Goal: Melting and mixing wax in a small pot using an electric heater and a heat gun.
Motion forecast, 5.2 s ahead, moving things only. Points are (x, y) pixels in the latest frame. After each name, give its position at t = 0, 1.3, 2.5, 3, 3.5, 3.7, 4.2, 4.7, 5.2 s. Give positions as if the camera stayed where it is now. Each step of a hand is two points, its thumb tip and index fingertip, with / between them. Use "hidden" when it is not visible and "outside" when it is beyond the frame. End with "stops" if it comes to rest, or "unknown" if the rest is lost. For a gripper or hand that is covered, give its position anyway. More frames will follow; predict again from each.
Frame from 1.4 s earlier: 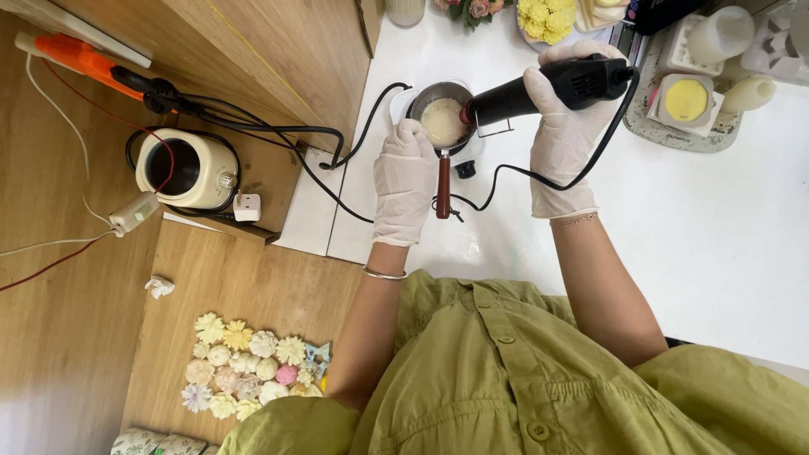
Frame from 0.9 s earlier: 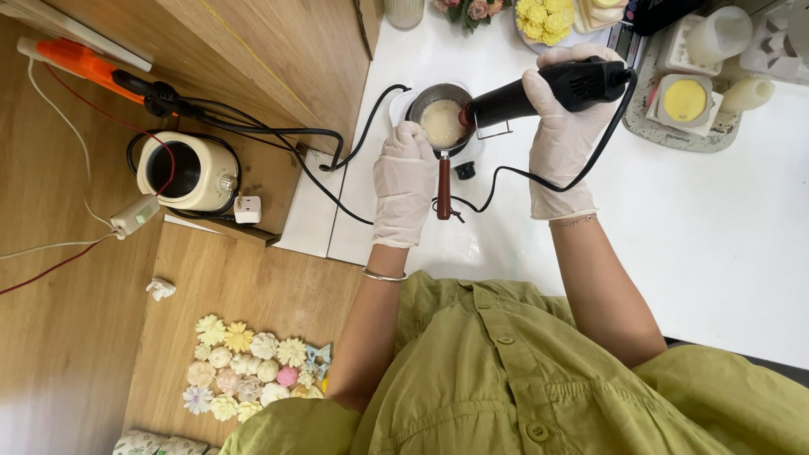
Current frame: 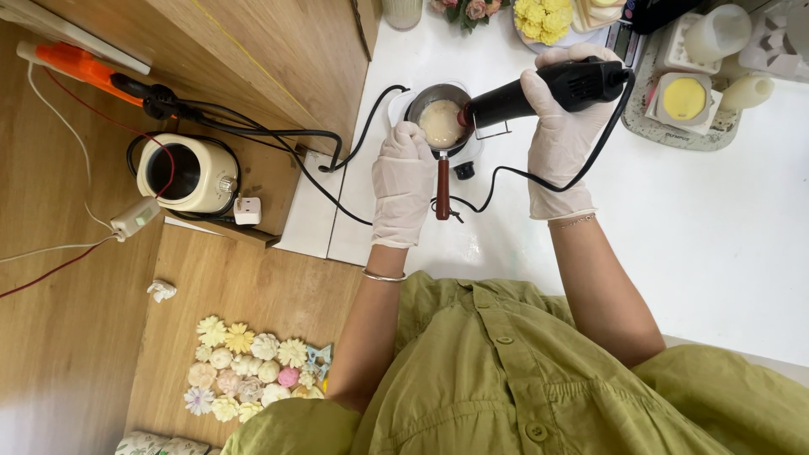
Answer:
black heat gun with red nozzle: (544, 91) (552, 84) (601, 104) (603, 104) (602, 103) (597, 102) (562, 84) (548, 90) (546, 92)
right hand: (522, 82)/(572, 58) (526, 82)/(589, 45) (623, 86)/(685, 67) (626, 85)/(692, 62) (629, 85)/(685, 67) (625, 84)/(683, 60) (559, 67)/(606, 50) (527, 81)/(572, 56) (531, 81)/(574, 56)

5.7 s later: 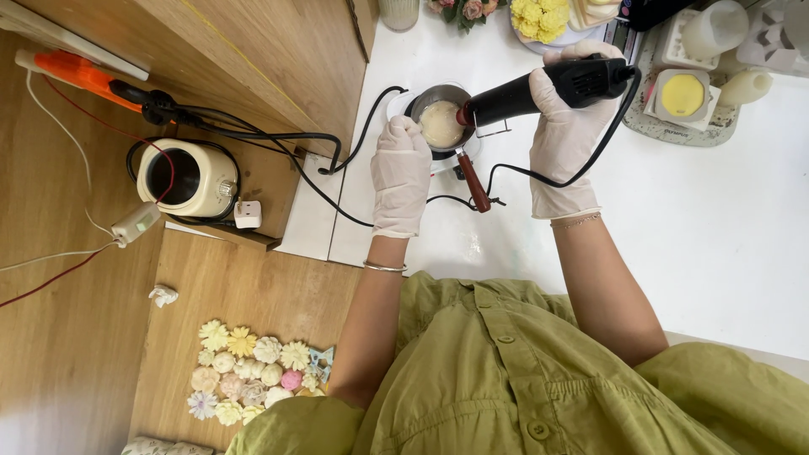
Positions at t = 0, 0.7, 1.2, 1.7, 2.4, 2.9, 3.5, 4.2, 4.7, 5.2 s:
right hand: (530, 78)/(576, 52) (526, 79)/(571, 53) (534, 75)/(580, 50) (525, 76)/(569, 53) (525, 79)/(568, 54) (525, 79)/(569, 53) (521, 80)/(565, 55) stops

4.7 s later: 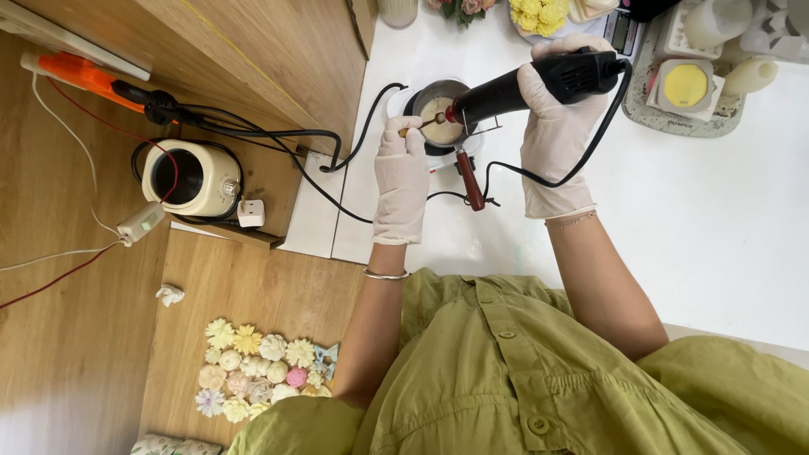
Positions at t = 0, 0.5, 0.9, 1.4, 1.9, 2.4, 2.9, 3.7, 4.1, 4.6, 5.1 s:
right hand: (518, 76)/(562, 49) (517, 76)/(559, 52) (517, 77)/(560, 51) (519, 77)/(560, 53) (519, 77)/(561, 51) (520, 75)/(562, 51) (524, 73)/(567, 51) (528, 69)/(570, 49) (540, 66)/(576, 49) (567, 62)/(582, 51) (556, 66)/(572, 51)

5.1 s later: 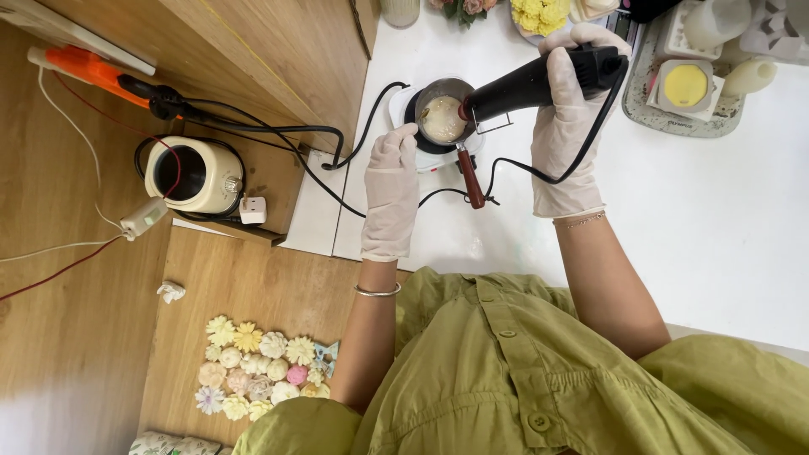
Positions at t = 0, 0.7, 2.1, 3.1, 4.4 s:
black heat gun with red nozzle: (546, 81) (542, 85) (534, 95) (440, 178) (375, 137)
small gold stirring spoon: (421, 120) (425, 120) (433, 132) (442, 126) (442, 126)
left hand: (413, 140)/(413, 129) (417, 135)/(423, 125) (441, 167)/(425, 128) (439, 185)/(430, 148) (410, 142)/(363, 106)
right hand: (556, 61)/(573, 46) (552, 65)/(572, 44) (546, 78)/(568, 67) (415, 213)/(415, 178) (444, 172)/(440, 187)

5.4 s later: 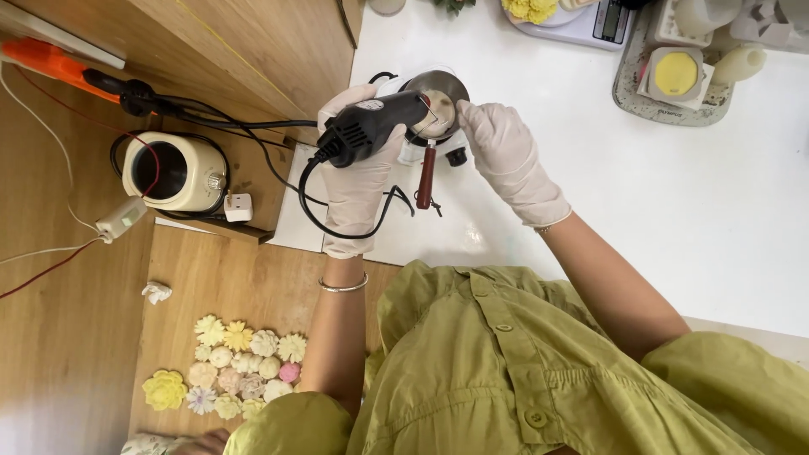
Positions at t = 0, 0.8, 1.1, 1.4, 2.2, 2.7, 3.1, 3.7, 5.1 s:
small gold stirring spoon: (449, 112) (476, 101) (474, 98) (473, 97) (481, 87) (483, 89) (484, 90) (441, 126) (450, 123)
right hand: (462, 127)/(459, 112) (509, 76)/(493, 88) (505, 77)/(489, 87) (503, 75)/(487, 85) (527, 59)/(509, 71) (539, 56)/(518, 70) (526, 59)/(508, 72) (456, 140)/(452, 129) (472, 129)/(468, 115)

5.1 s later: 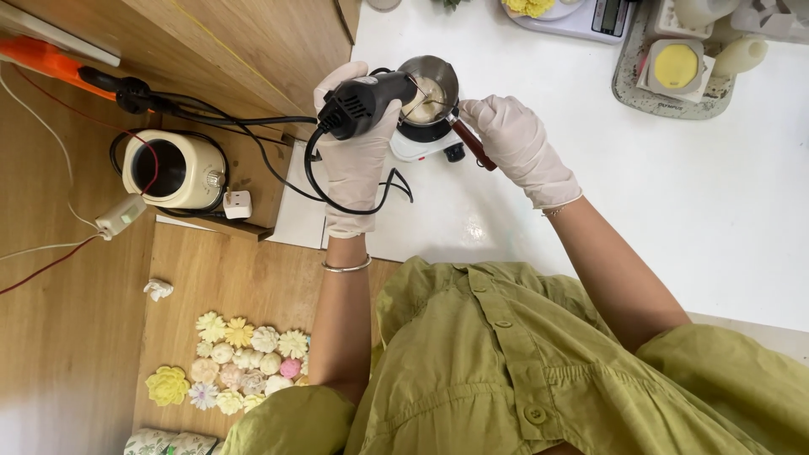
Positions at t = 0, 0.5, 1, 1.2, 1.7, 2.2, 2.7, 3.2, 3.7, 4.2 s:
black heat gun with red nozzle: (365, 102) (366, 99) (364, 96) (367, 93) (368, 85) (375, 76) stops
small gold stirring spoon: (444, 106) (458, 105) (461, 101) (467, 97) (474, 100) (481, 105) stops
left hand: (403, 108)/(361, 71) (399, 104)/(362, 67) (399, 100)/(362, 64) (401, 99)/(363, 62) (404, 92)/(369, 55) (410, 83)/(376, 46) stops
right hand: (471, 119)/(466, 104) (476, 130)/(484, 123) (484, 119)/(485, 117) (486, 116)/(487, 108) (493, 116)/(491, 109) (498, 122)/(497, 114) stops

